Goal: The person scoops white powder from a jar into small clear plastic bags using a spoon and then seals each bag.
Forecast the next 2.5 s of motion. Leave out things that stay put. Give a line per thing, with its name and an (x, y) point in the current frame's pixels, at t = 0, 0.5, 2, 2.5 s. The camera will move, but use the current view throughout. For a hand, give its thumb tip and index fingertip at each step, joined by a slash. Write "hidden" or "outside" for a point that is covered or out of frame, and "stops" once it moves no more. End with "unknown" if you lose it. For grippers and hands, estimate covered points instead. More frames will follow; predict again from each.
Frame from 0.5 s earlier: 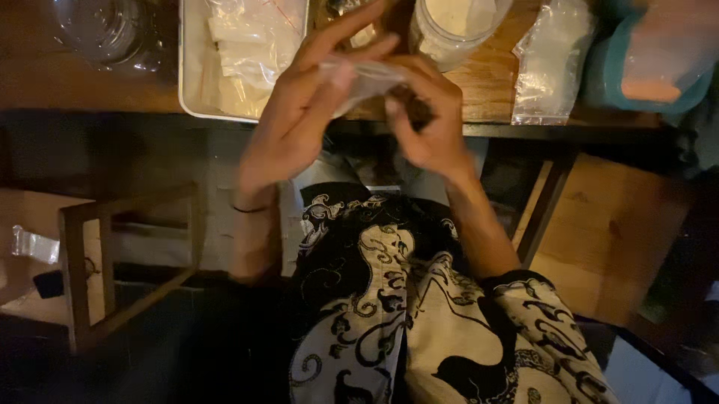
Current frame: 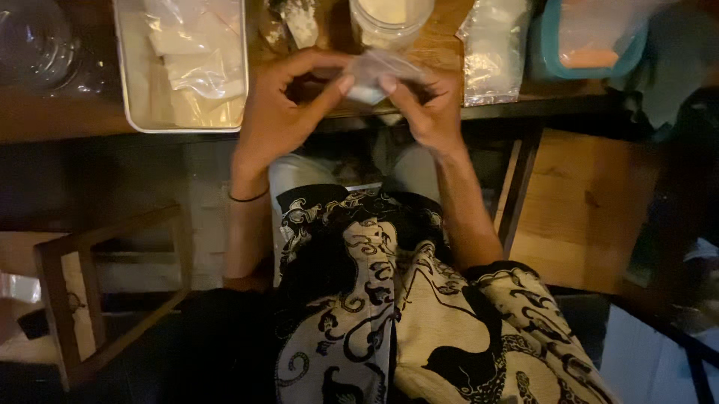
small clear plastic bag with white powder: (373, 79) (386, 81) (383, 111) (381, 106)
left hand: (353, 84)/(360, 61) (341, 98)/(344, 56) (364, 90)/(366, 81) (362, 87)/(363, 77)
right hand: (386, 82)/(380, 68) (399, 85)/(393, 69) (376, 93)/(379, 86) (386, 81)/(388, 82)

